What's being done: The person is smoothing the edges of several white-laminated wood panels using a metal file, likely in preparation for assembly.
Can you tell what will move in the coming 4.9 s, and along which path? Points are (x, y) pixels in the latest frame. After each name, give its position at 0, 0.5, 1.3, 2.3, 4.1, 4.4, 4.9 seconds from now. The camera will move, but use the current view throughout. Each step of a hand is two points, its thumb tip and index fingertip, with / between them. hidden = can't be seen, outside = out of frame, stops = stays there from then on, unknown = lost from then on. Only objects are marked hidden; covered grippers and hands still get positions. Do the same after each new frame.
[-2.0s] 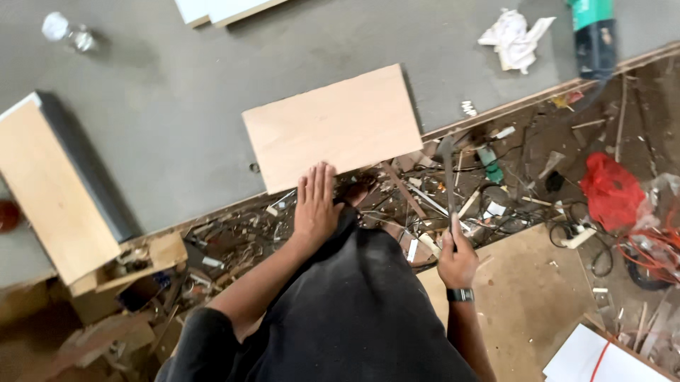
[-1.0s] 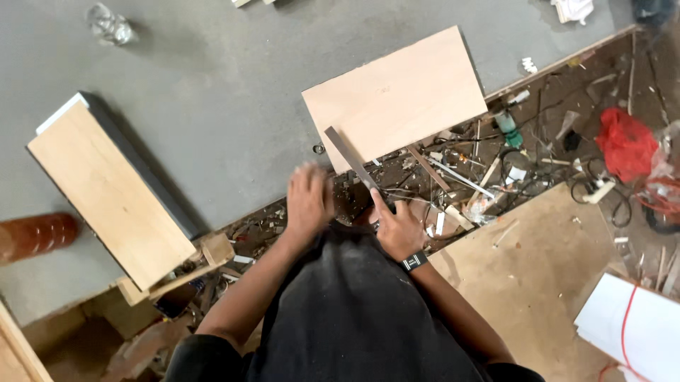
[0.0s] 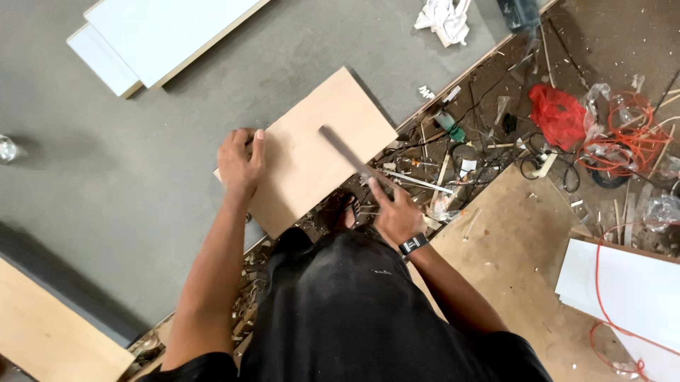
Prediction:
white-laminated panel with bare wood back: (308, 151) (307, 149) (309, 147) (327, 140) (353, 139) (353, 139) (325, 143)
metal file with black and yellow handle: (363, 169) (440, 107) (401, 45) (482, 147) (443, 113) (429, 100) (429, 110)
left hand: (259, 131)/(255, 137) (398, 161)/(369, 125) (323, 188)/(323, 168) (287, 130)/(263, 93) unknown
right hand: (388, 200)/(373, 175) (446, 137)/(449, 115) (399, 68)/(396, 76) (482, 168)/(478, 174) (417, 135)/(424, 133) (404, 130)/(409, 126) (405, 141)/(413, 137)

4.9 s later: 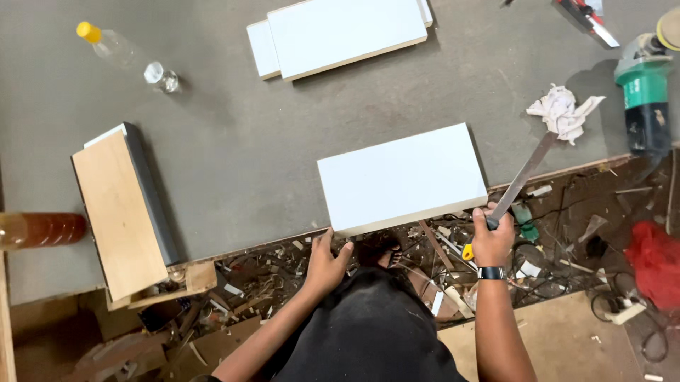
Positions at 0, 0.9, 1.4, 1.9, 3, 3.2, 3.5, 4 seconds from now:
metal file with black and yellow handle: (512, 192) (410, 279) (394, 270) (371, 237) (358, 214) (365, 221) (363, 226) (353, 216)
left hand: (352, 244)/(330, 229) (358, 294)/(342, 291) (349, 241)/(360, 225) (362, 211)/(386, 202) (364, 205)/(382, 187) (363, 207)/(382, 193) stops
right hand: (475, 211)/(484, 210) (397, 303)/(400, 299) (382, 296)/(386, 281) (371, 269)/(380, 247) (350, 246)/(365, 229) (350, 252)/(363, 234) (345, 250)/(360, 233) (338, 246)/(357, 230)

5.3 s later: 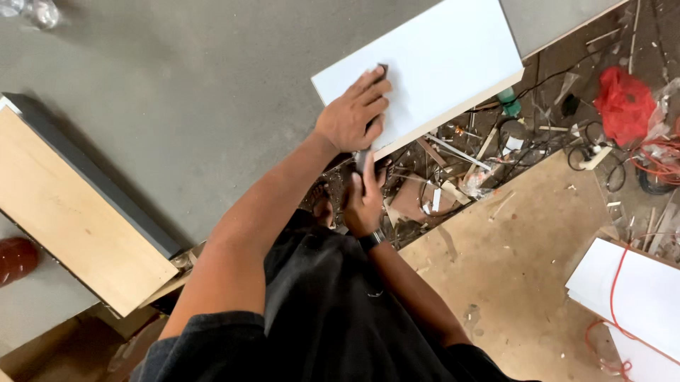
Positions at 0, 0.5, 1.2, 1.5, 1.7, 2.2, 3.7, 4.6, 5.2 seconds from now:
metal file with black and yellow handle: (367, 138) (364, 137) (391, 157) (385, 162) (393, 139) (397, 134) (435, 126) (456, 102) (466, 120)
left hand: (385, 113)/(383, 114) (383, 120)/(385, 110) (403, 24)/outside (431, 61)/(423, 11) (420, 70)/(426, 0) (415, 53)/(427, 11) (416, 58)/(427, 9) (412, 58)/(423, 15) (477, 46)/outside
right hand: (360, 177)/(376, 153) (354, 179)/(370, 155) (418, 195)/(412, 174) (426, 193)/(413, 174) (424, 167)/(414, 151) (422, 162)/(404, 139) (464, 141)/(456, 124) (489, 119)/(490, 112) (501, 139)/(487, 119)

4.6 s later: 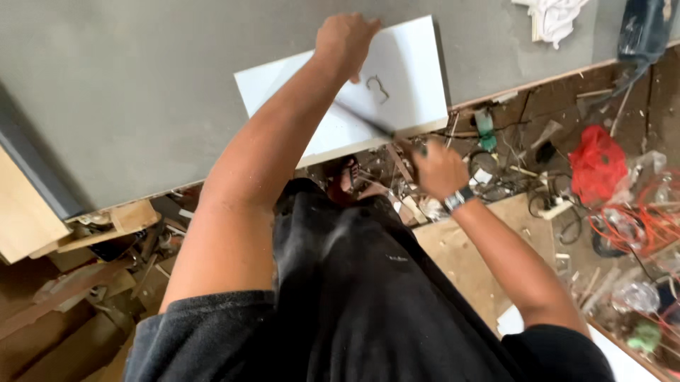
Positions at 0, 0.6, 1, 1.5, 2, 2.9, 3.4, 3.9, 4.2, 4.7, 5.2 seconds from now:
white-laminated panel with bare wood back: (344, 95) (345, 92) (347, 90) (345, 90) (343, 91) (341, 92) (340, 93) (343, 92) (346, 91) (356, 85) (351, 82)
metal file with black and yellow handle: (384, 132) (382, 153) (389, 160) (389, 160) (389, 122) (416, 129) (426, 127) (430, 117) (439, 118) (424, 131) (401, 108)
left hand: (349, 77)/(368, 36) (417, 81)/(411, 19) (413, 81)/(420, 11) (412, 82)/(422, 10) (414, 84)/(418, 15) (409, 78)/(414, 18) (410, 77)/(412, 18) (412, 77)/(414, 18) (412, 78)/(415, 19) (405, 89)/(425, 62) (399, 105)/(429, 86)
right hand: (412, 156)/(413, 150) (414, 179)/(398, 157) (414, 185)/(401, 166) (418, 192)/(405, 172) (418, 138)/(403, 124) (441, 156)/(425, 134) (458, 144)/(439, 125) (459, 142)/(445, 127) (464, 139)/(447, 116) (416, 174)/(419, 160) (395, 160)/(407, 138)

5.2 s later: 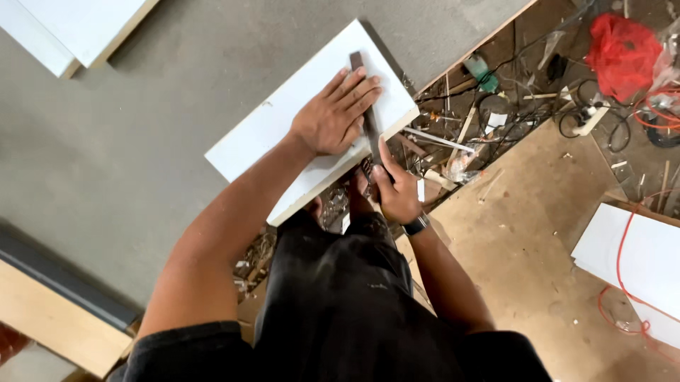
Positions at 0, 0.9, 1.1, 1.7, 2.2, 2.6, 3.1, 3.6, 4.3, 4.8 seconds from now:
metal file with black and yellow handle: (370, 123) (362, 124) (371, 141) (341, 143) (373, 113) (361, 115) (341, 148) (486, 218) (472, 193) (472, 169)
left hand: (366, 123)/(387, 93) (365, 128)/(378, 101) (365, 136)/(378, 111) (356, 132)/(370, 106) (373, 118)/(386, 89) (368, 110)/(376, 85) (363, 113)/(369, 87) (381, 200)/(386, 180) (373, 143)/(362, 142) (382, 146)/(377, 138)
right hand: (386, 172)/(388, 147) (368, 175)/(374, 150) (365, 182)/(373, 155) (350, 185)/(355, 159) (384, 161)/(390, 134) (372, 162)/(375, 136) (348, 185)/(352, 171) (472, 237)/(491, 222) (468, 209)/(480, 190) (473, 187)/(480, 165)

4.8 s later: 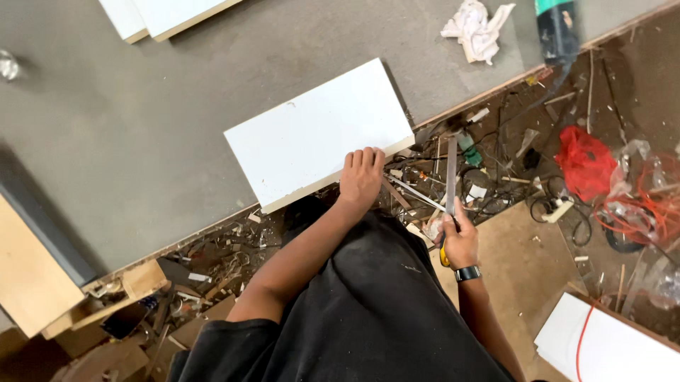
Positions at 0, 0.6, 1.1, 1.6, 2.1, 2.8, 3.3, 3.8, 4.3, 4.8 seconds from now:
metal file with black and yellow handle: (449, 202) (450, 208) (458, 209) (447, 197) (436, 200) (429, 199) (438, 201) (440, 201) (451, 199) (416, 213)
left hand: (378, 162)/(375, 155) (379, 158)/(371, 152) (371, 162)/(370, 153) (377, 157)/(377, 157) (379, 157)/(377, 158) (367, 159)/(365, 159) (385, 207)/(396, 199) (378, 156)/(371, 158) (349, 183)/(353, 167) (346, 172)/(345, 169)
right hand: (449, 217)/(456, 200) (450, 223)/(455, 207) (452, 230)/(458, 219) (445, 225)/(454, 211) (436, 224)/(444, 211) (431, 224)/(438, 209) (439, 226)/(445, 213) (438, 227)/(444, 213) (448, 227)/(454, 214) (418, 220)/(417, 203)

